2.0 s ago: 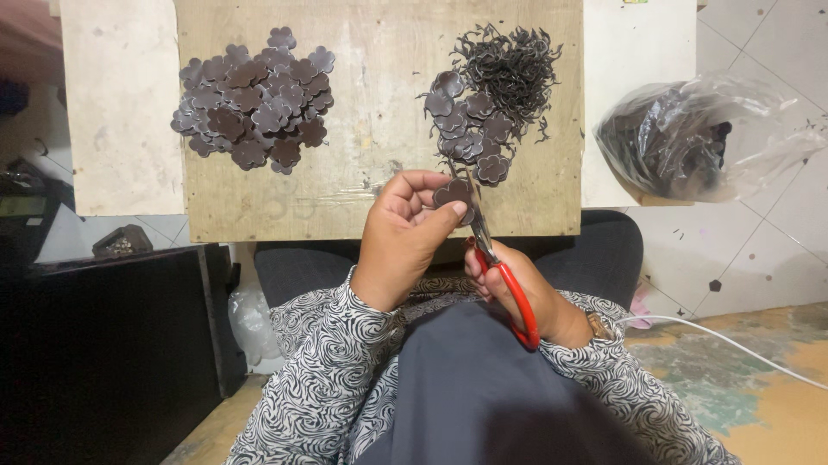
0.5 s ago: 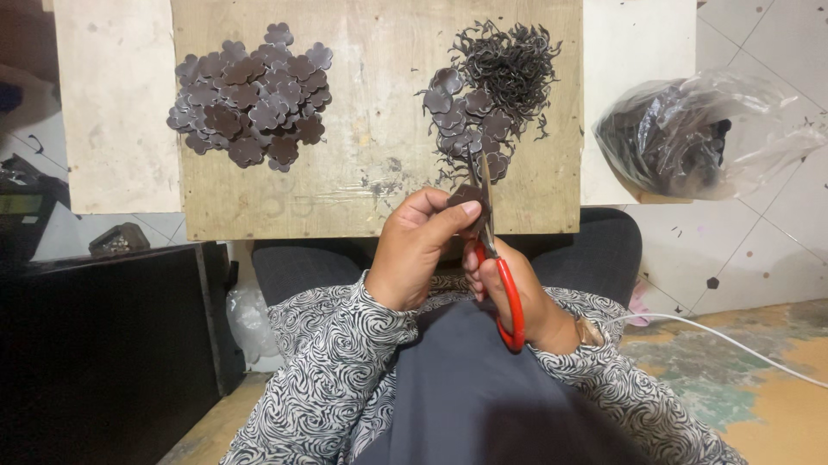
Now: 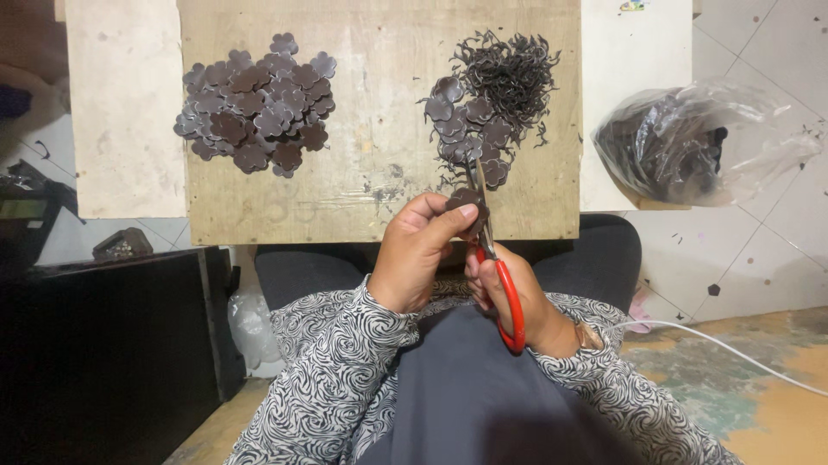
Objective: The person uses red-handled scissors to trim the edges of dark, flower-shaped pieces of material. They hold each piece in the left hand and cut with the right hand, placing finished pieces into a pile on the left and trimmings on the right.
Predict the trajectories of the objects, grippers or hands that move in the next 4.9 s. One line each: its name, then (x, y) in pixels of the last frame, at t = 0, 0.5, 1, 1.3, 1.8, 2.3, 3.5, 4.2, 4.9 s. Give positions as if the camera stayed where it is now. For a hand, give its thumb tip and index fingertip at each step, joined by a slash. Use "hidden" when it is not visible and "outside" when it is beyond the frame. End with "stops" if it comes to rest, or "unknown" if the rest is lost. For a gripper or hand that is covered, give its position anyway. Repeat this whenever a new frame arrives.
dark brown flower-shaped piece: (466, 211) (456, 203) (448, 192) (440, 204) (440, 208) (438, 204) stops
left hand: (466, 210)/(460, 213) (455, 204)/(451, 200) (453, 193)/(455, 196) (447, 206)/(446, 207) (448, 209)/(448, 211) (445, 207)/(444, 208) (448, 207)/(450, 210) stops

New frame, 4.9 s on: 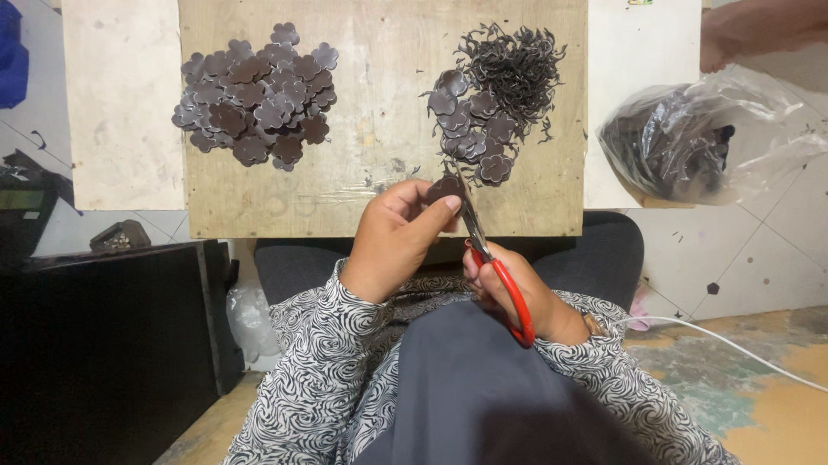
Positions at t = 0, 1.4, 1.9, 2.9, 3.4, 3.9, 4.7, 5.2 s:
dark brown flower-shaped piece: (445, 196) (463, 214) (462, 211) (457, 206) (450, 190) (446, 201) (440, 202) (438, 197)
left hand: (452, 203)/(453, 207) (463, 216)/(464, 215) (463, 213)/(464, 215) (458, 206)/(459, 205) (454, 193)/(458, 196) (453, 199)/(451, 205) (448, 201)/(445, 209) (447, 194)/(450, 199)
right hand: (483, 267)/(471, 278) (501, 273)/(462, 282) (496, 271)/(463, 279) (484, 256)/(476, 277) (484, 252)/(476, 274) (486, 261)/(471, 274) stops

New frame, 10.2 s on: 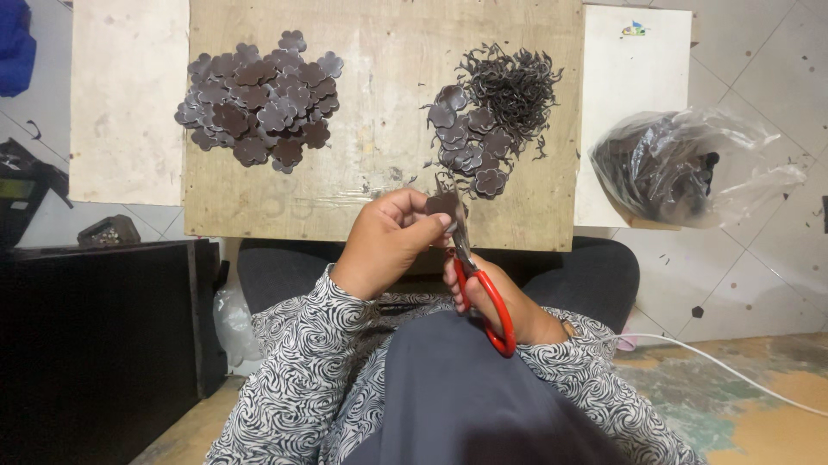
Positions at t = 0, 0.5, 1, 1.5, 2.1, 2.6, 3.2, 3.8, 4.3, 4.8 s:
red-handled scissors: (468, 266) (471, 264) (472, 263) (452, 267) (454, 266) (468, 269) (472, 265) (474, 266) (475, 263) (474, 270)
dark brown flower-shaped piece: (442, 209) (443, 208) (446, 210) (422, 217) (426, 217) (442, 214) (443, 211) (454, 218) stops
left hand: (443, 219)/(442, 217) (445, 217)/(446, 214) (449, 219)/(450, 217) (420, 221)/(421, 216) (426, 220)/(425, 214) (442, 215)/(443, 211) (445, 214)/(446, 208) (451, 220)/(450, 219) (452, 216)/(454, 209) (451, 222)/(455, 221)
right hand: (468, 278)/(449, 282) (471, 274)/(458, 284) (475, 274)/(446, 276) (447, 278)/(433, 284) (452, 287)/(433, 281) (472, 286)/(445, 279) (472, 276)/(452, 280) (479, 279)/(449, 276) (477, 275)/(452, 276) (482, 289)/(446, 278)

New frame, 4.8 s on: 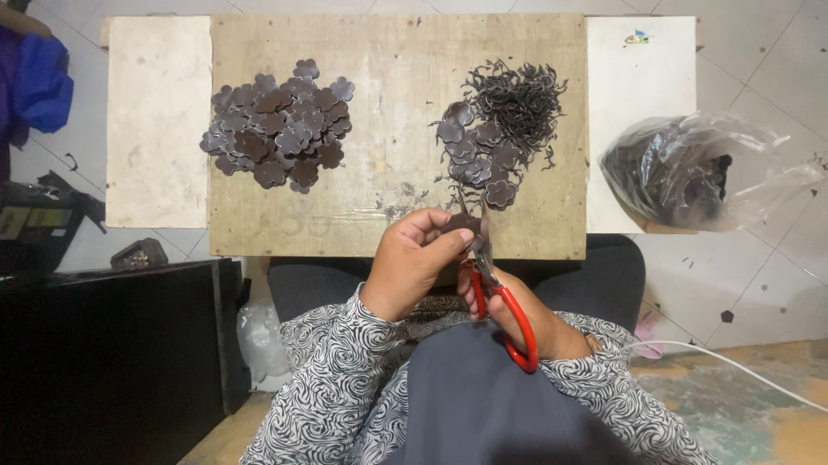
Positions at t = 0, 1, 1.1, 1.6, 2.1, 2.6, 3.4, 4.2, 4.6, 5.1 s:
dark brown flower-shaped piece: (463, 231) (463, 234) (464, 234) (465, 235) (462, 234) (458, 231) (447, 221) (442, 223) (448, 216) (452, 220)
left hand: (463, 235)/(467, 234) (464, 236)/(468, 236) (464, 237)/(466, 237) (465, 239)/(463, 239) (460, 232)/(459, 231) (461, 229)/(462, 229) (449, 219)/(451, 220) (449, 221)/(452, 222) (460, 225)/(466, 214) (461, 229)/(468, 223)
right hand: (497, 301)/(461, 291) (499, 302)/(465, 296) (497, 297)/(468, 297) (486, 286)/(473, 294) (488, 285)/(478, 298) (490, 283)/(480, 296) (484, 280)/(479, 296) (480, 281)/(480, 296) (485, 276)/(480, 294) (487, 281)/(478, 294)

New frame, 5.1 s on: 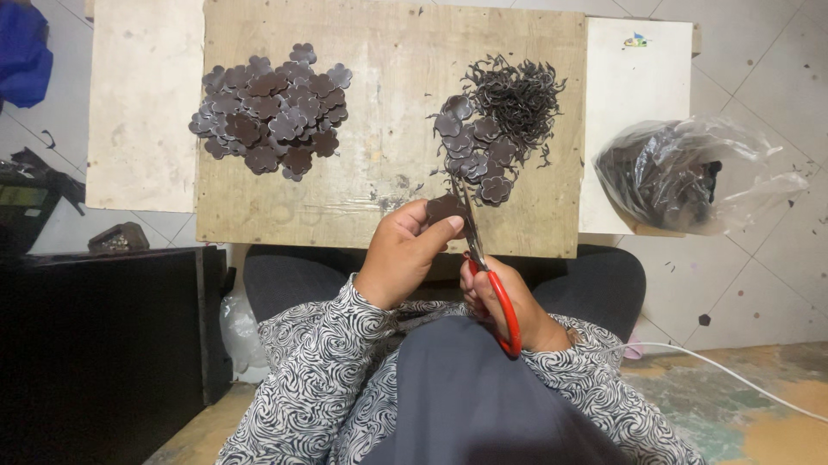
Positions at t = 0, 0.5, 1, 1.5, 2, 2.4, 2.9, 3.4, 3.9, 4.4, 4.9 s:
left hand: (455, 222)/(462, 216) (457, 221)/(467, 218) (450, 215)/(460, 212) (453, 217)/(460, 217) (448, 212)/(455, 212) (444, 209)/(451, 213) (445, 216)/(451, 221) (449, 218)/(454, 223) stops
right hand: (478, 275)/(469, 288) (481, 273)/(470, 287) (479, 271)/(472, 287) (478, 272)/(465, 282) (481, 274)/(469, 285) (476, 275)/(469, 289) (479, 278)/(471, 290) (475, 282)/(464, 288) (477, 279)/(468, 290) (478, 282)/(454, 280) (483, 283)/(455, 279)

